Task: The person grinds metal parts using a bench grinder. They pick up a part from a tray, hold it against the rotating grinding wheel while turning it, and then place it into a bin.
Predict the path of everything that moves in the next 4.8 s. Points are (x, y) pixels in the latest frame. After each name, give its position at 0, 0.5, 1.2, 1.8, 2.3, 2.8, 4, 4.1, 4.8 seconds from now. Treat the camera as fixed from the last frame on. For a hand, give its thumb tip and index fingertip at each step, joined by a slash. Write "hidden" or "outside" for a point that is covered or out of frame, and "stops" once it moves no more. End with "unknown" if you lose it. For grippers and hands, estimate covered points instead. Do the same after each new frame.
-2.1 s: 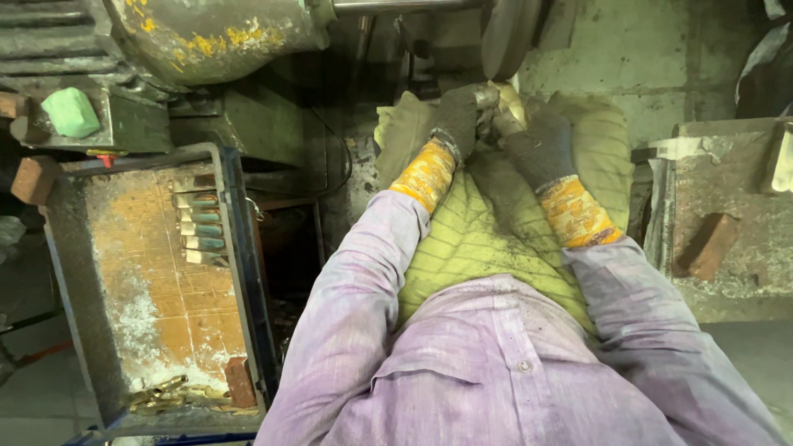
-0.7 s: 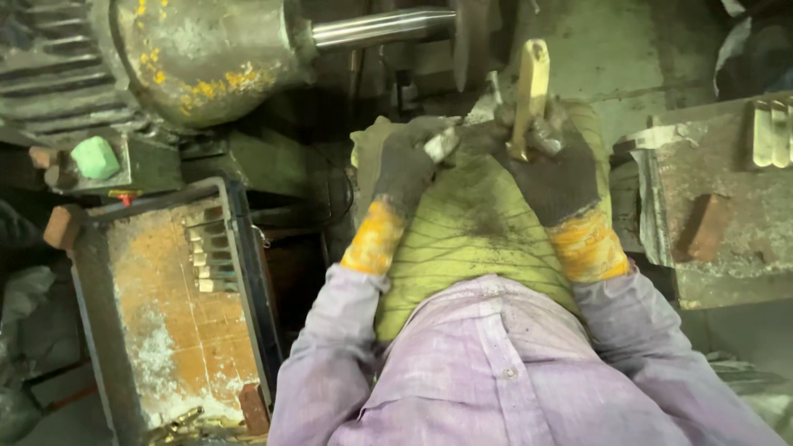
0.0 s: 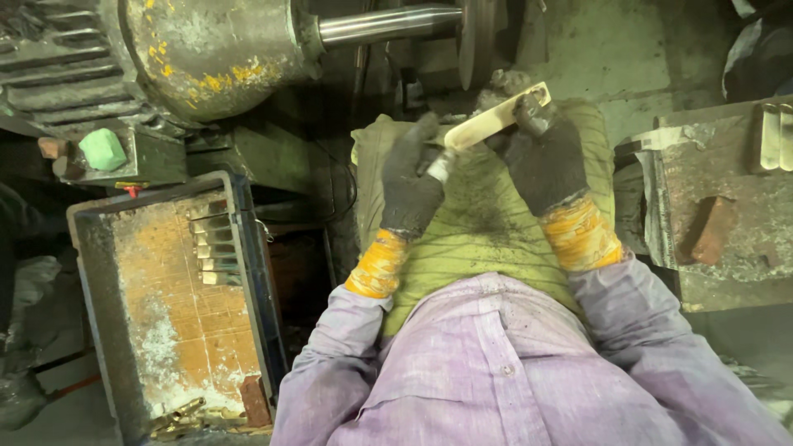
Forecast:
brass lever handle: (497, 118) (462, 115) (460, 106) (461, 104) (462, 104) (464, 101) (467, 167) (467, 170) (463, 119)
left hand: (452, 156)/(433, 117) (452, 132)/(443, 109) (445, 125)/(444, 105) (440, 107)/(443, 105) (438, 105)/(442, 102) (441, 103)/(447, 105) (436, 196)/(437, 152) (447, 193)/(444, 147) (456, 128)/(448, 103)
right hand: (523, 105)/(506, 88) (479, 124)/(475, 114) (470, 111)/(464, 107) (480, 102)/(468, 101) (482, 128)/(473, 107) (484, 121)/(474, 105) (510, 180)/(490, 176) (516, 171)/(493, 171) (486, 125)/(478, 116)

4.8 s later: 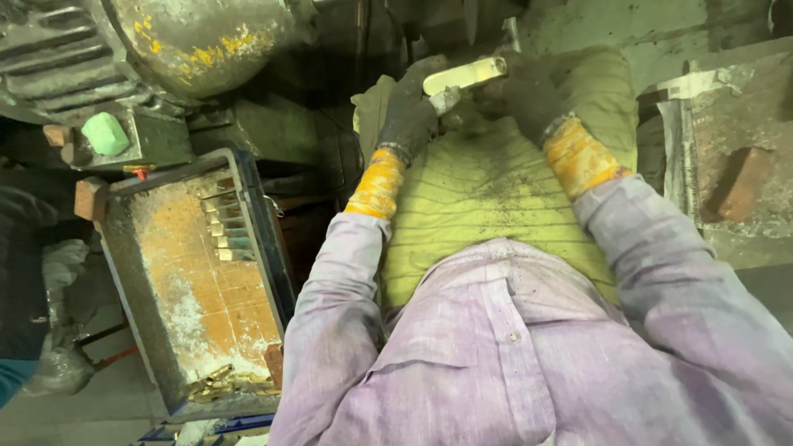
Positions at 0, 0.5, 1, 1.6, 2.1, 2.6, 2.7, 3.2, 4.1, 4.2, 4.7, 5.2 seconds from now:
brass lever handle: (465, 76) (476, 59) (479, 55) (475, 57) (473, 54) (478, 53) (478, 52) (479, 56) (477, 56) (476, 58) (474, 90) (506, 118)
left hand: (456, 86)/(447, 59) (472, 69)/(463, 58) (476, 65)/(466, 59) (470, 68)/(461, 63) (466, 67)/(459, 60) (466, 68)/(461, 59) (467, 68)/(461, 58) (464, 71)/(461, 59) (453, 73)/(455, 58) (451, 75)/(453, 59) (447, 110)/(441, 98) (423, 113)/(402, 99)
right hand: (490, 80)/(481, 71) (515, 81)/(515, 78) (502, 67)/(497, 64) (497, 60)/(490, 61) (490, 58)/(486, 59) (498, 54)/(487, 58) (499, 55)/(489, 58) (502, 59)/(495, 53) (497, 59)/(491, 50) (495, 64)/(488, 56) (507, 119)/(504, 104) (506, 155)/(485, 141)

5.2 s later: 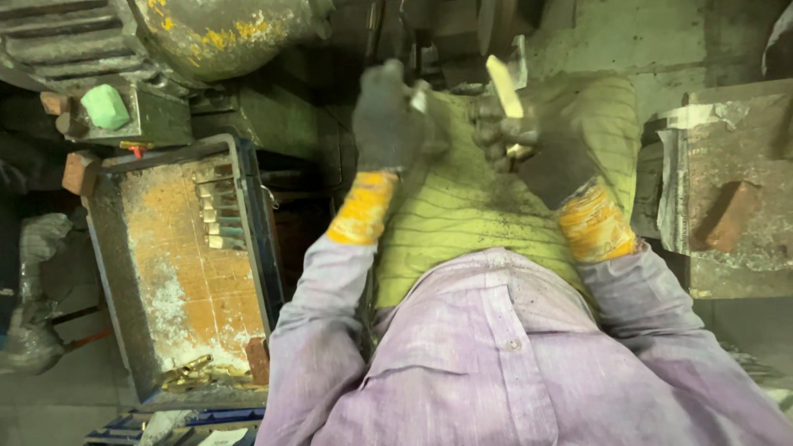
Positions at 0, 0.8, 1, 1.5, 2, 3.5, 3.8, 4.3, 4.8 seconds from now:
brass lever handle: (507, 99) (493, 121) (499, 118) (499, 79) (487, 76) (479, 68) (491, 70) (477, 74) (482, 70)
left hand: (428, 91)/(408, 75) (469, 82)/(481, 82) (464, 78)/(478, 76) (458, 62)/(463, 73) (446, 60)/(460, 71) (454, 63)/(461, 67) (464, 57)/(471, 64) (441, 55)/(462, 77) (453, 58)/(464, 61)
right hand: (504, 134)/(485, 121) (484, 158)/(509, 123) (492, 154)/(512, 110) (493, 105)/(517, 79) (479, 98)/(496, 77) (465, 85)/(487, 70) (476, 86)/(503, 66) (467, 86)/(493, 74) (470, 83)/(488, 65)

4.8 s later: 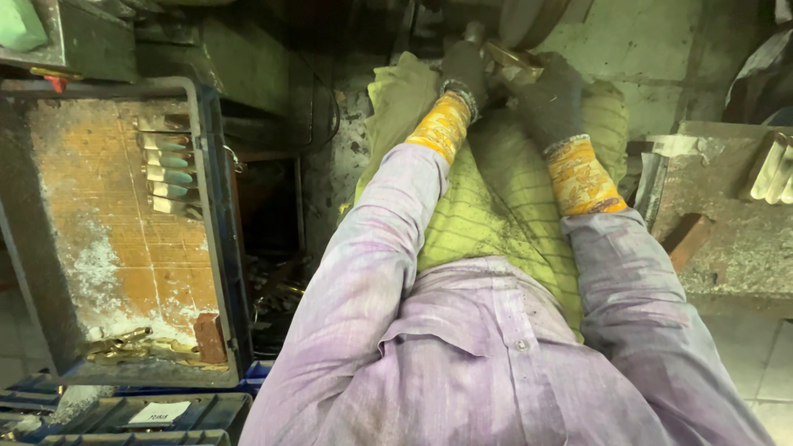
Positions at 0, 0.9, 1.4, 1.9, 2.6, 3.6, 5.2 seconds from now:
brass lever handle: (512, 58) (512, 64) (518, 60) (528, 63) (519, 60) (514, 45) (495, 110)
brown polishing compound bar: (690, 240) (690, 240) (690, 240) (690, 240) (690, 240) (690, 240) (736, 180)
left hand: (478, 38)/(486, 44) (474, 24)/(486, 60) (485, 50)/(480, 36) (498, 35)/(496, 38) (488, 45)/(485, 35) (491, 39)/(495, 31) (475, 65)/(481, 60)
right hand: (510, 68)/(530, 55) (510, 71)/(532, 60) (513, 65)/(535, 58) (517, 78)/(538, 70) (514, 71)/(531, 67) (522, 78)/(527, 60) (716, 157)/(730, 152)

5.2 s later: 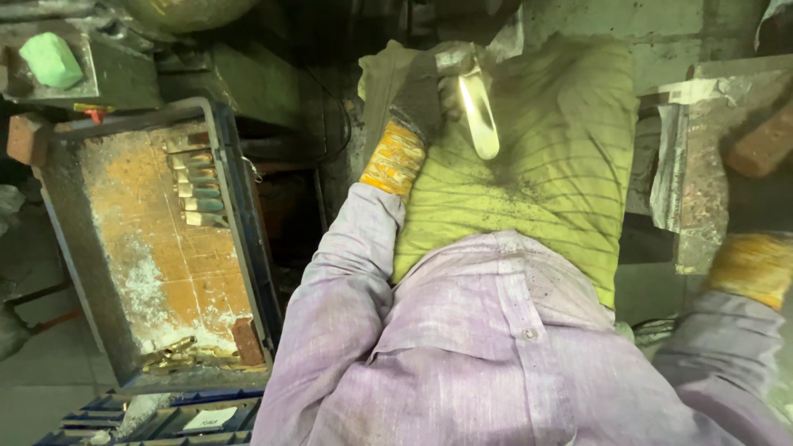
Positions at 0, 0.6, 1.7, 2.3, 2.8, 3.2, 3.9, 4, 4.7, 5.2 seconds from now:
brass lever handle: (477, 111) (470, 112) (500, 106) (504, 104) (484, 103) (519, 96) (524, 94) (518, 87) (508, 59) (504, 55)
brown polishing compound bar: (763, 141) (522, 73) (784, 117) (738, 186) stops
left hand: (445, 71)/(453, 64) (419, 55)/(437, 74) (475, 40)/(471, 62) (473, 39)/(467, 60) (448, 42)/(454, 58) (485, 41)/(501, 39) (487, 40)/(494, 51) (483, 38)/(487, 53) (488, 43)/(482, 42) (477, 45)/(477, 37)
right hand: (738, 116)/(757, 105) (539, 84)/(530, 62) (748, 111)/(774, 114) outside (790, 121)/outside (531, 144)/(547, 96) (512, 130)/(540, 95) (508, 120)/(531, 91) (490, 75)/(522, 63) (486, 65)/(515, 53)

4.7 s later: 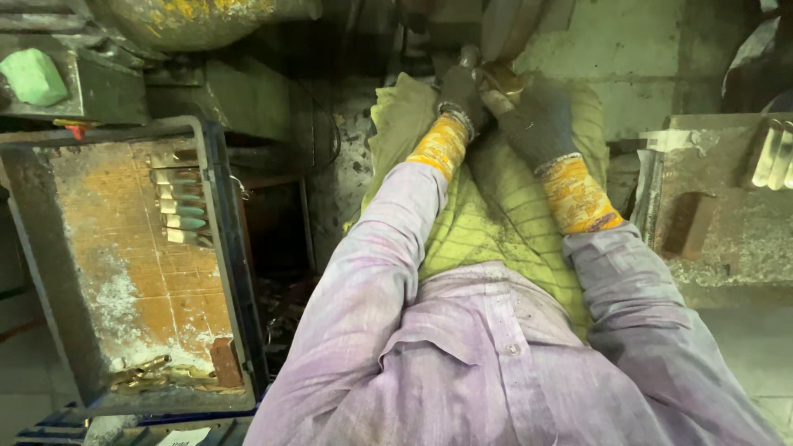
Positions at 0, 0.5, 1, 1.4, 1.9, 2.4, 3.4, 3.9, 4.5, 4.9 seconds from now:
left hand: (482, 68)/(476, 66) (471, 69)/(472, 61) (472, 57)/(472, 52) (464, 38)/(476, 63) (463, 57)/(469, 69) (465, 55)/(459, 59) (477, 56)/(465, 49) (463, 56)/(459, 52) (478, 53)/(463, 34) (480, 50)/(466, 29)
right hand: (484, 98)/(514, 91) (483, 88)/(509, 81) (485, 86)/(510, 81) (490, 91)/(507, 86) (477, 91)/(505, 88) (475, 90)/(500, 80) (493, 100)/(502, 86) (487, 86)/(503, 88) (489, 103)/(492, 84) (494, 114)/(486, 82)

